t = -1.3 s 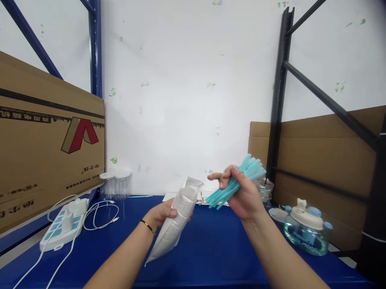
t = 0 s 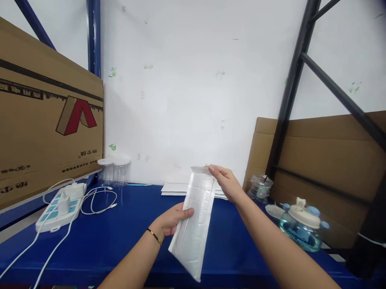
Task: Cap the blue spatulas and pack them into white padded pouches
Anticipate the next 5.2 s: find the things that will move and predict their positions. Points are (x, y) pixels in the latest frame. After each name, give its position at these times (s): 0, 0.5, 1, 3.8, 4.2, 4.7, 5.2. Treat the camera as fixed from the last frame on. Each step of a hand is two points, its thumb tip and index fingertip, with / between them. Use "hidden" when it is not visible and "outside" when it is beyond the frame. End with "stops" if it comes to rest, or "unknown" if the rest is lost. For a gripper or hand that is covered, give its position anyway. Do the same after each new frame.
white padded pouch: (195, 221) (208, 172) (213, 185) (216, 185) stops
white padded pouch: hidden hidden hidden (183, 210) (184, 209) (186, 204) (181, 199)
left hand: (192, 211)/(198, 210) (180, 185)/(187, 192) (155, 185)/(156, 181) (174, 207)/(179, 201) (176, 206)/(181, 200) (179, 195)/(186, 186) (173, 191)/(179, 182)
right hand: (209, 171)/(203, 171) (221, 170)/(218, 170) (226, 177)/(229, 174) (228, 207)/(219, 195) (227, 209)/(219, 198) stops

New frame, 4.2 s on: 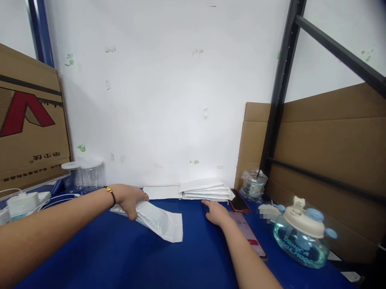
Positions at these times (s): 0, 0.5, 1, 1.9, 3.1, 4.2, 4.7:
white padded pouch: (152, 219) (153, 213) (144, 208) hidden (93, 226) stops
left hand: (132, 219)/(146, 209) (134, 205)/(152, 191) (121, 201)/(141, 187) unknown
right hand: (211, 214)/(202, 201) (210, 216)/(202, 202) (210, 216)/(203, 204) (170, 234)/(169, 219) (191, 210)/(193, 211) (193, 207)/(193, 208) (190, 209)/(192, 210)

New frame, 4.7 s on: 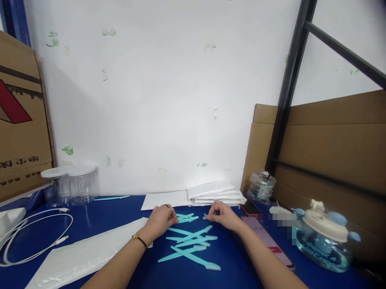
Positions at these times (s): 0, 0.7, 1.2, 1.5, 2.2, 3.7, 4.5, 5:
left hand: (178, 221)/(175, 223) (183, 223)/(181, 226) (182, 233)/(180, 229) (182, 225)/(180, 226) (185, 234)/(182, 234) (185, 235)/(182, 235) (188, 241)/(186, 241) (183, 229)/(182, 225)
right hand: (207, 219)/(208, 219) (204, 226)/(207, 224) (203, 227)/(205, 227) (200, 227)/(203, 228) (209, 238)/(210, 233) (200, 242)/(204, 239) (197, 246)/(200, 241) (207, 221)/(209, 221)

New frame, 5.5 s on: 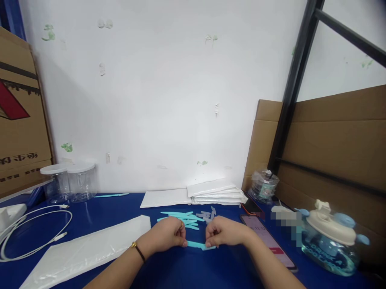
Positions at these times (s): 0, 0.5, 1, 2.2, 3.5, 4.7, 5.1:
blue spatula: hidden hidden hidden (188, 219) (183, 217) (192, 260) (192, 260)
blue spatula: (195, 244) (187, 233) hidden (184, 239) stops
clear plastic cap: hidden hidden hidden (206, 205) (197, 211) (204, 262) (204, 262)
left hand: (185, 246)/(183, 245) (185, 231)/(182, 213) (191, 229)/(188, 213) (179, 216)/(180, 217) (178, 216)/(179, 218) (174, 215)/(175, 215) (173, 214)/(174, 215)
right hand: (208, 250)/(210, 250) (215, 213)/(212, 208) (208, 216)/(203, 209) (209, 205)/(207, 207) (200, 208)/(197, 209) (200, 215)/(196, 216) (204, 215)/(201, 215)

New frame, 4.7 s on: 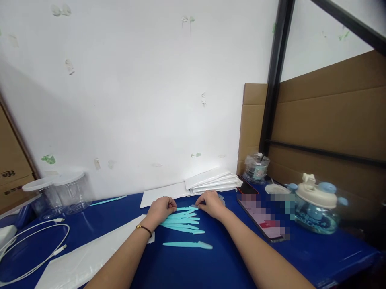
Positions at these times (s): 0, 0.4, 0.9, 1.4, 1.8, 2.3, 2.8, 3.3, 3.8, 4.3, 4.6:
blue spatula: (183, 209) (183, 207) (185, 208) (186, 217) (191, 250) (189, 255) stops
blue spatula: (186, 230) (186, 230) (186, 230) (186, 230) (186, 230) (186, 232) (184, 231) (185, 232) (186, 239) (181, 248) (181, 248)
clear plastic cap: (197, 206) (200, 204) (197, 206) (201, 219) (207, 258) stops
clear plastic cap: hidden hidden hidden (220, 213) (216, 216) (209, 229) (205, 228) (202, 228) (205, 233) (212, 251) (212, 251)
left hand: (174, 209)/(175, 209) (174, 209)/(174, 209) (175, 209)/(175, 210) (177, 221)/(177, 222) (179, 247)/(183, 246) (176, 232)/(178, 232) (173, 229)/(178, 229) (178, 235)/(183, 236) (180, 236)/(182, 235) (172, 228)/(172, 230) (172, 224)/(171, 227)
right hand: (200, 205)/(196, 207) (204, 204)/(201, 204) (201, 206)/(198, 205) (216, 196)/(213, 196) (220, 219)/(217, 218) (216, 231)/(209, 227) (213, 227)/(205, 222) (211, 228)/(205, 221) (215, 219)/(211, 217) (226, 212)/(223, 212) (217, 211)/(218, 211)

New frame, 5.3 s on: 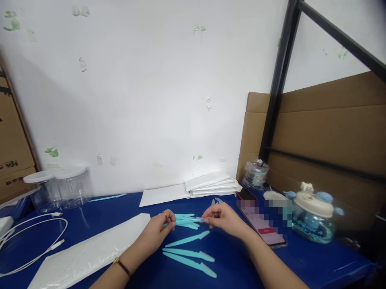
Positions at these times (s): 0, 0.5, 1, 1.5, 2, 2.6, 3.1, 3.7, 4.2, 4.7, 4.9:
blue spatula: (186, 220) (188, 237) (187, 251) stops
blue spatula: hidden hidden (184, 225) (183, 229) (186, 225) (193, 242) stops
blue spatula: hidden hidden hidden hidden hidden hidden (181, 215) (186, 219) (187, 219) (186, 233) (186, 233)
clear plastic cap: (201, 219) (201, 235) (205, 248) stops
clear plastic cap: hidden hidden (214, 210) (207, 218) (198, 224) (210, 237) stops
clear plastic cap: hidden hidden hidden hidden hidden (220, 202) (216, 211) (204, 208) (197, 215) (203, 231) (203, 231)
left hand: (175, 222)/(175, 226) (187, 267)/(189, 237) (175, 230)/(178, 224) (172, 229)/(170, 232) (174, 226)/(172, 230) (175, 230)/(179, 227) (175, 227)/(178, 221) (173, 223)/(172, 227) (176, 224)/(175, 228) (167, 219)/(167, 218) (165, 219)/(165, 220)
right hand: (203, 221)/(202, 221) (204, 236)/(203, 236) (220, 212)/(217, 210) (208, 224)/(211, 223) (200, 227)/(201, 227) (222, 202)/(220, 204) (221, 215)/(218, 213) (208, 206)/(212, 206) (201, 213)/(206, 213) (210, 208)/(210, 208) (205, 210)/(206, 212)

